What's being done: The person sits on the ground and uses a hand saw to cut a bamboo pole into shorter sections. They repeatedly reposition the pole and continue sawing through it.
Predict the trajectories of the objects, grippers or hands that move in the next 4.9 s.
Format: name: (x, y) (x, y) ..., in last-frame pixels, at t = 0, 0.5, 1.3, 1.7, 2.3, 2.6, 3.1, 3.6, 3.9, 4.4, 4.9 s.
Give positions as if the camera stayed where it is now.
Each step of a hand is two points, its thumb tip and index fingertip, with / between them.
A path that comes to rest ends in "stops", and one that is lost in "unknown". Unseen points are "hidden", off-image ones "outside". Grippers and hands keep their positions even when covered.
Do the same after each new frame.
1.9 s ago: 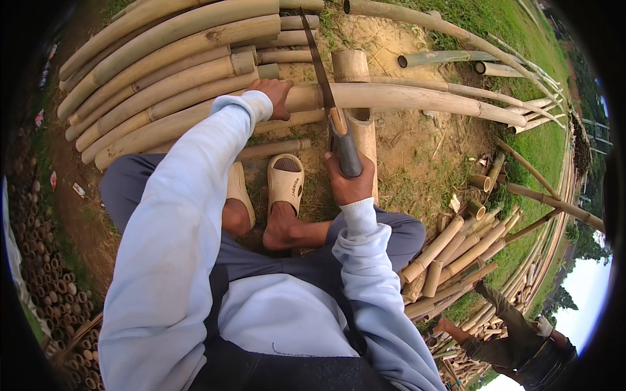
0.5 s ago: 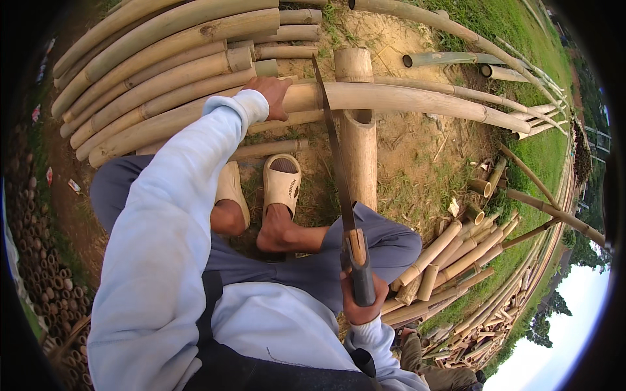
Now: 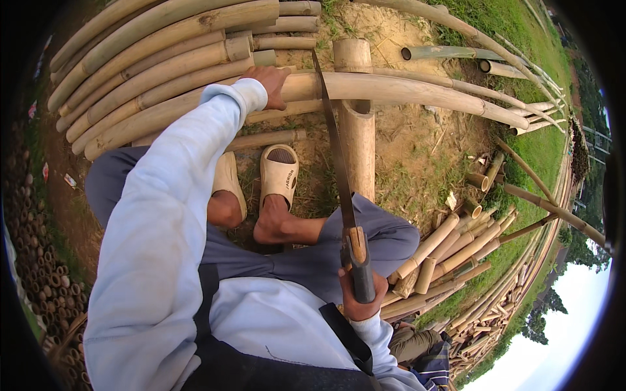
hand saw with black-wrapped wooden handle: (343, 188) (342, 188) (337, 95) (339, 169) (330, 102) (327, 93) (330, 98) (331, 120) (343, 167) (343, 187) (344, 188)
long thick tan bamboo pole: (367, 87) (365, 87) (376, 90) (366, 88) (380, 88) (379, 83) (377, 85) (370, 84) stops
left hand: (279, 105)/(281, 79) (278, 105)/(280, 78) (287, 101)/(286, 77) (280, 105)/(279, 80) (285, 103)/(285, 70) (267, 100)/(271, 67) (267, 106)/(271, 74) (275, 98)/(274, 75) stops
right hand: (341, 262)/(346, 250) (340, 260)/(346, 246) (330, 161)/(337, 165) (339, 242)/(344, 233) (322, 162)/(328, 156) (318, 151)/(326, 147) (325, 158)/(332, 157) (327, 193)/(333, 186) (343, 239)/(349, 229) (342, 261)/(348, 247) (343, 261)/(350, 245)

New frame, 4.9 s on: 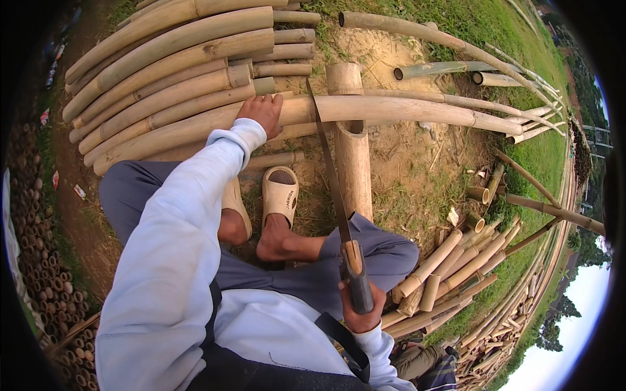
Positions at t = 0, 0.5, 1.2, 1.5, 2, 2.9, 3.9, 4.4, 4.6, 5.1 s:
hand saw with black-wrapped wooden handle: (338, 204) (334, 188) (336, 198) (324, 133) (318, 114) (318, 127) stops
right hand: (339, 275)/(346, 258) (336, 259)/(341, 247) (337, 266)/(343, 253) (325, 203)/(330, 199) (317, 174)/(324, 169) (312, 181)/(318, 172) (313, 183)/(318, 177) (313, 183)/(318, 180) stops

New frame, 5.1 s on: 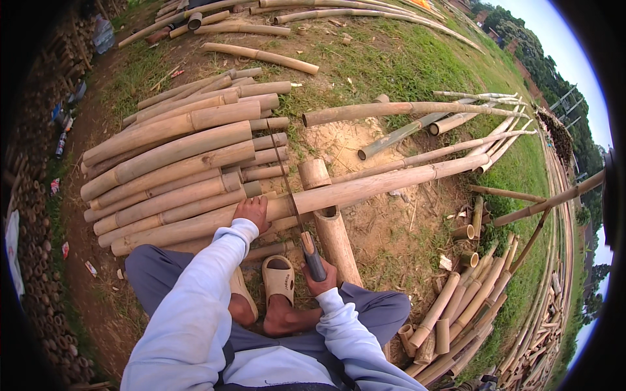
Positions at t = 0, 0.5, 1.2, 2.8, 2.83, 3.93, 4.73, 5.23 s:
hand saw with black-wrapped wooden handle: (299, 221) (299, 220) (317, 265) (303, 246) (307, 254) (308, 241) (313, 251) (308, 239)
right hand: (302, 264)/(307, 262) (302, 264)/(308, 263) (330, 325)/(333, 312) (316, 294)/(318, 285) (322, 313)/(323, 301) (319, 296)/(322, 286) (326, 310)/(328, 300) (321, 299)/(324, 290)

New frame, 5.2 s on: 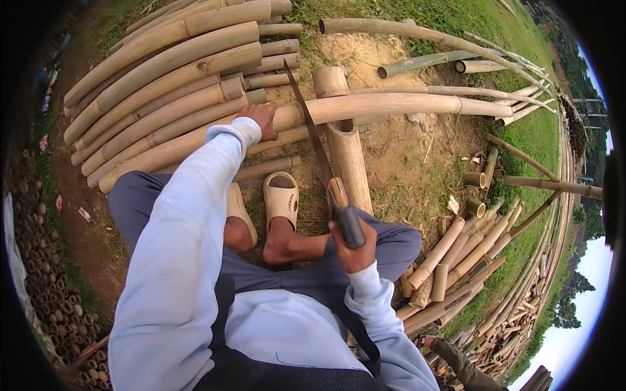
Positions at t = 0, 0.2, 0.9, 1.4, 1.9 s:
hand saw with black-wrapped wooden handle: (322, 156) (334, 200) (318, 128) (317, 130) (321, 148)
right hand: (332, 229)/(336, 218) (344, 265)/(349, 251) (322, 191)/(326, 187) (324, 195)/(329, 189) (330, 212)/(333, 205)

